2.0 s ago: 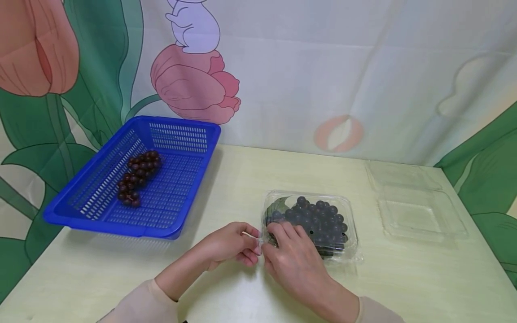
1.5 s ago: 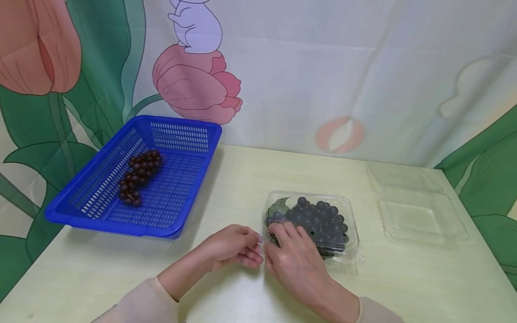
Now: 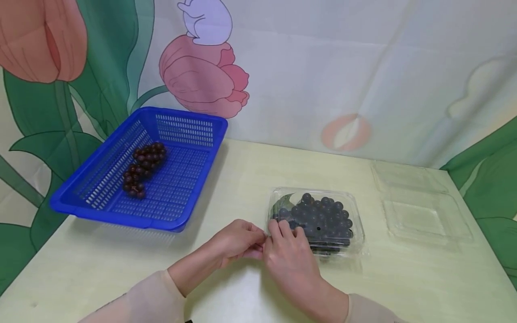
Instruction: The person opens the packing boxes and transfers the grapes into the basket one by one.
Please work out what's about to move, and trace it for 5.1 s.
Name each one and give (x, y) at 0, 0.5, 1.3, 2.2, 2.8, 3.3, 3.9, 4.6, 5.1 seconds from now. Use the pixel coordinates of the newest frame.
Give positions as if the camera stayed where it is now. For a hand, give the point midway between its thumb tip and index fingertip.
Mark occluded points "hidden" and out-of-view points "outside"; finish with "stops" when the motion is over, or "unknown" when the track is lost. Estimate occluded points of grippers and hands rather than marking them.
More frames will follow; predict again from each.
right hand: (262, 235) (270, 233) (268, 228) (271, 233) (271, 233) (270, 231) (281, 218) (301, 223) (308, 225)

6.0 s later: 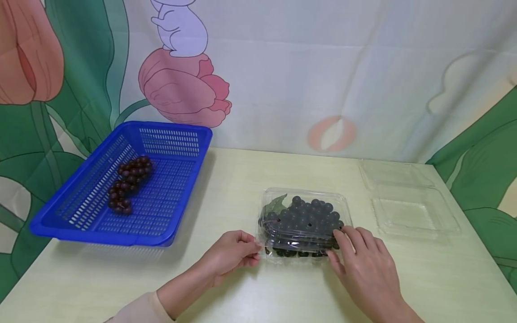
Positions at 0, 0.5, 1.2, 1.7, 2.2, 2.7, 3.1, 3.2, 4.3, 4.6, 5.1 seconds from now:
left hand: (254, 236) (253, 236) (255, 235) (256, 236) (266, 241) (272, 256) (286, 249) (288, 249) (297, 248) stops

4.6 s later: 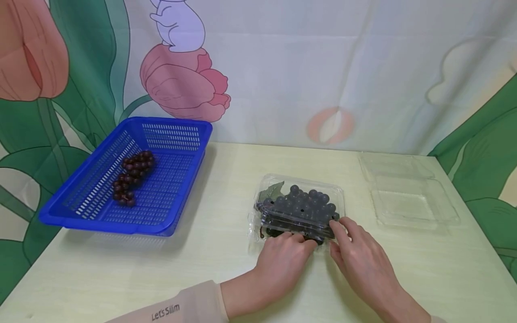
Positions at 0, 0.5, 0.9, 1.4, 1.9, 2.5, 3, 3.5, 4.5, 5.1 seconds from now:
clear plastic clamshell box: (298, 215) (298, 215) (298, 215) (297, 214) (297, 213) (296, 208) (296, 205) (296, 201) (296, 197) (297, 194)
right hand: (319, 225) (323, 220) (325, 214) (327, 205) (331, 193) (326, 173) (326, 164) (326, 153) (325, 142) (324, 136)

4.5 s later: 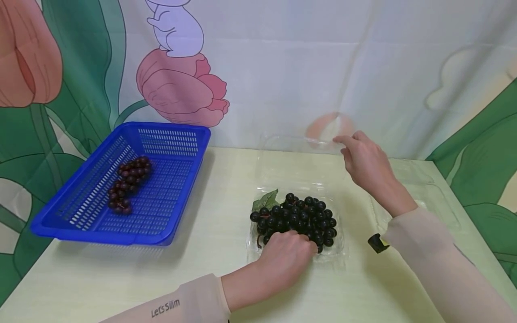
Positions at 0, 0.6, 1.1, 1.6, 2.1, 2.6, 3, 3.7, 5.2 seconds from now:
right hand: (325, 148) (323, 141) (323, 145) (320, 144) (318, 160) (316, 166) (315, 167) (313, 170) (313, 177)

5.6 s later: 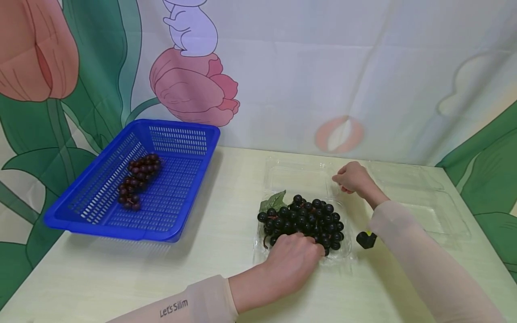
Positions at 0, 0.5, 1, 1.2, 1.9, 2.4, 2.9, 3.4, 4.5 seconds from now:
right hand: (321, 179) (325, 181) (326, 184) (327, 186) (333, 201) (334, 212) (334, 221) (334, 225) (333, 226)

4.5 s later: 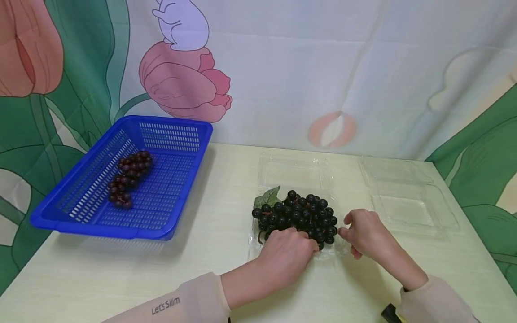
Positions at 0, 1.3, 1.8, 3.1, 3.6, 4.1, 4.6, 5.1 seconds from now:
left hand: (302, 239) (297, 237) (274, 217) (251, 226) (251, 228) (254, 232) (260, 211) (253, 202)

